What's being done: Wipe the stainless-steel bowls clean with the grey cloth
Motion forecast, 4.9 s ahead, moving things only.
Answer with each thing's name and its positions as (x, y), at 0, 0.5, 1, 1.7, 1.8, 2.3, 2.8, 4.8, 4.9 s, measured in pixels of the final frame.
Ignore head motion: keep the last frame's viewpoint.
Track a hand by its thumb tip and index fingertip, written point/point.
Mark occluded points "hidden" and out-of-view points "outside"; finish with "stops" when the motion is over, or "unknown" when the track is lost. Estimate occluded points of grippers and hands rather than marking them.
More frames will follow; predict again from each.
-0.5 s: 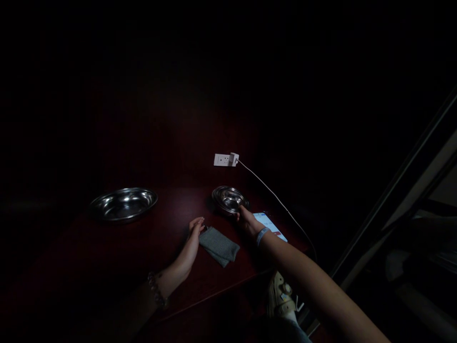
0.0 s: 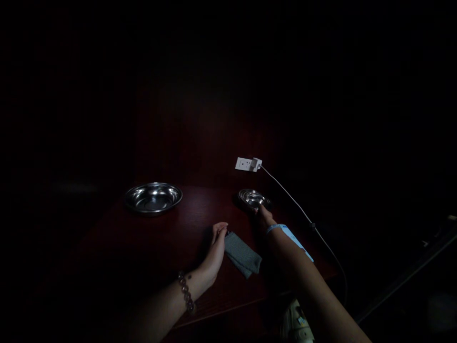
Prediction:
grey cloth: (242, 254) (242, 254) (242, 254) (242, 254) (242, 254) (242, 254) (242, 254) (229, 243) (229, 243)
stainless-steel bowl: (154, 197) (154, 197) (154, 197) (157, 196) (157, 196) (161, 194) (220, 207) hidden (205, 204)
left hand: (223, 227)/(226, 225) (224, 222)/(228, 219) (183, 205)/(192, 201) (161, 210)/(157, 209) (162, 211)/(156, 209) (161, 200)/(155, 201) (195, 227)/(198, 227) unknown

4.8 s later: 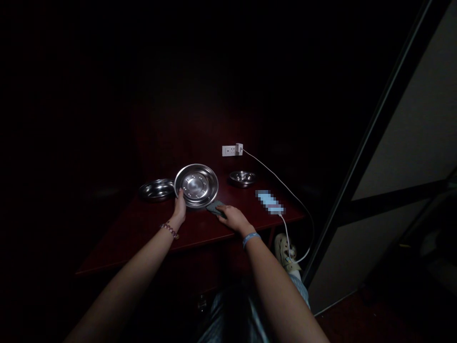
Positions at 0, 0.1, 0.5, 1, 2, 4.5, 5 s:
grey cloth: (216, 208) (216, 208) (226, 192) (216, 205) (206, 208) (224, 191) (231, 197)
stainless-steel bowl: hidden (197, 187) (203, 189) (209, 193) (211, 194) (205, 190) (211, 193)
right hand: (218, 216)/(213, 208) (219, 214)/(213, 208) (228, 195)/(224, 187) (210, 219)/(203, 209) (202, 216)/(204, 206) (234, 190)/(223, 193) (224, 196)/(229, 195)

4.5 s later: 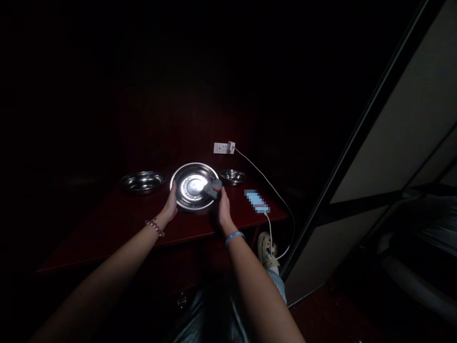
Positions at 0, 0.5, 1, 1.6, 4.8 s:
grey cloth: (213, 188) (220, 194) (224, 197) (217, 197) (224, 199)
stainless-steel bowl: (195, 186) (200, 189) (208, 188) (203, 183) (206, 196)
right hand: (225, 188)/(213, 190) (213, 193)/(218, 192) (214, 196)/(215, 197) (210, 192)/(208, 194) (218, 200)/(219, 199)

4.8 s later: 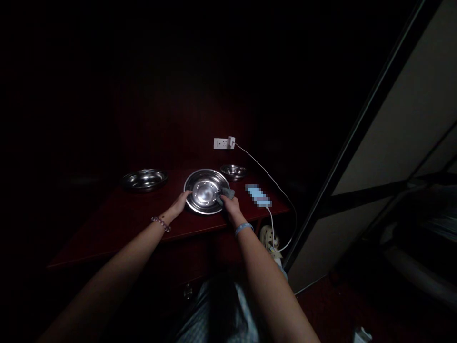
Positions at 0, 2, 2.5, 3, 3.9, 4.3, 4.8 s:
grey cloth: (226, 194) (225, 194) (223, 194) (221, 193) (220, 187) stops
stainless-steel bowl: (207, 191) (208, 186) (204, 189) (203, 188) (201, 183) (201, 187) (201, 187)
left hand: (192, 189)/(194, 194) (201, 194)/(201, 186) (190, 192)/(190, 188) (189, 189)/(190, 186) stops

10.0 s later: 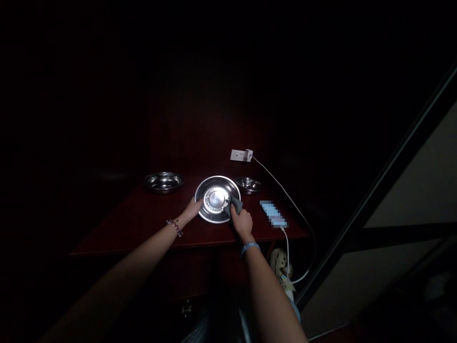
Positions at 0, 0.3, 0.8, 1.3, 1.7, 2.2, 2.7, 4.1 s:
grey cloth: (234, 205) (235, 204) (233, 207) (237, 205) (251, 198) (217, 203) (211, 209) (212, 203)
right hand: (233, 204)/(234, 212) (233, 204)/(235, 211) (231, 206)/(233, 213) (235, 204)/(237, 207) (252, 197)/(252, 197) (224, 211)/(217, 199) (215, 216)/(209, 206) (217, 213)/(208, 198)

